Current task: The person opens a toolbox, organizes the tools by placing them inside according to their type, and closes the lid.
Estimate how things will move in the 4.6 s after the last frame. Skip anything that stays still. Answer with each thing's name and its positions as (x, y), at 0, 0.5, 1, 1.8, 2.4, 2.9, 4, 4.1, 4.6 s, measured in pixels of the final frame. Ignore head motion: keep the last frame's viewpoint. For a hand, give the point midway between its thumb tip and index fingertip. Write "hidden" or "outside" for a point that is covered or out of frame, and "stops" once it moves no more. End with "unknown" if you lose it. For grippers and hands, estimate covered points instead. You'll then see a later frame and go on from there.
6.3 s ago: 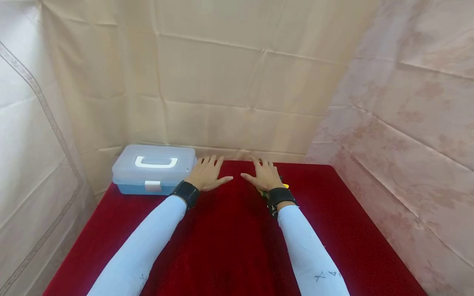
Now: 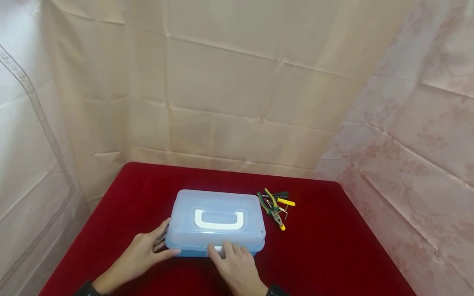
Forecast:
right hand: (216, 255) (214, 254) (210, 255) (219, 254) (219, 255) (218, 259) (224, 254) (224, 253) (216, 272)

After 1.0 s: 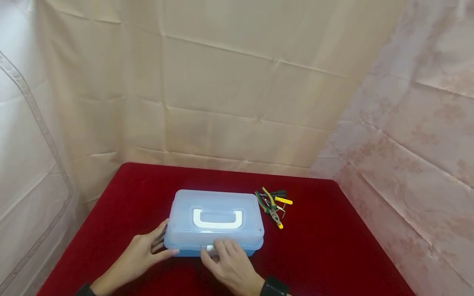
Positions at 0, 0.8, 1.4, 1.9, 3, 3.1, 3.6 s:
right hand: (209, 254) (218, 253) (218, 254) (217, 258) (223, 253) (223, 252) (215, 271)

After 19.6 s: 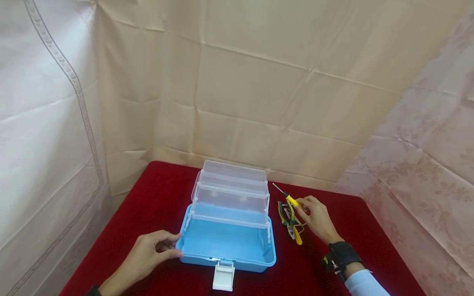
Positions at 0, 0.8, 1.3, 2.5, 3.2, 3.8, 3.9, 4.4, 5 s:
yellow-handled screwdriver: (290, 198) (287, 195) (286, 194) (281, 192) (274, 195) (270, 196) (269, 196) (262, 199) (254, 207)
right hand: (296, 206) (293, 203) (292, 201) (286, 201) (281, 203) (276, 204) (275, 205) (269, 207) (262, 213)

